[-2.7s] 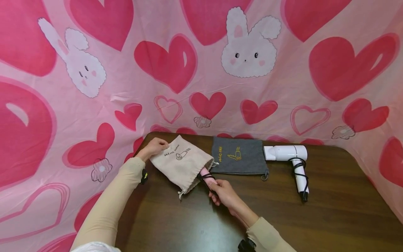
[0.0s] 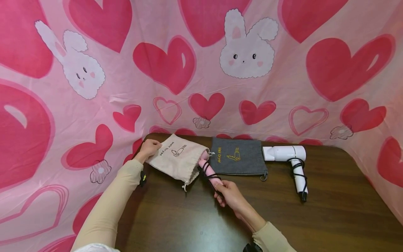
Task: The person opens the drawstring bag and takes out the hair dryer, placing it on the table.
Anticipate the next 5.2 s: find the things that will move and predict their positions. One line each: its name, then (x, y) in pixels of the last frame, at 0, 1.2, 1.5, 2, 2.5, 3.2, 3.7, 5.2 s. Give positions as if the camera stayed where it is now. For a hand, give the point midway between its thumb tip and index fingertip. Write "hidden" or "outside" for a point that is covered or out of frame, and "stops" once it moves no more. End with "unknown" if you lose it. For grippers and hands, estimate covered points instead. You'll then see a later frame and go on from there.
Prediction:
pink hair dryer with black cord: (204, 165) (207, 161) (207, 161) (210, 159) (212, 157) (215, 157) (218, 157) (226, 157)
left hand: (159, 146) (157, 147) (157, 147) (155, 147) (154, 146) (152, 146) stops
right hand: (215, 188) (217, 186) (218, 187) (221, 185) (222, 184) (225, 185) (228, 185) (235, 187)

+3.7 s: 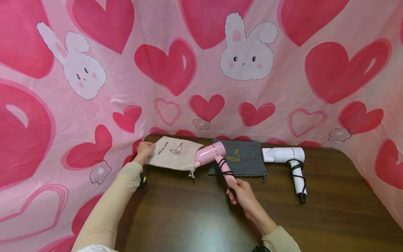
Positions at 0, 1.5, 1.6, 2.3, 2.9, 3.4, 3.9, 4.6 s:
pink hair dryer with black cord: (218, 157) (225, 158) (226, 158) (229, 158) (233, 161) (236, 163) stops
right hand: (228, 186) (235, 187) (236, 187) (238, 188) (238, 189) (237, 191) (236, 193) (234, 196)

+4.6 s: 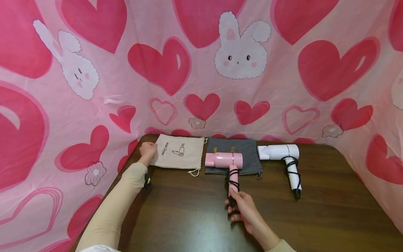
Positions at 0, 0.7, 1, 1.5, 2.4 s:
right hand: (231, 194) (232, 199) (234, 200) stops

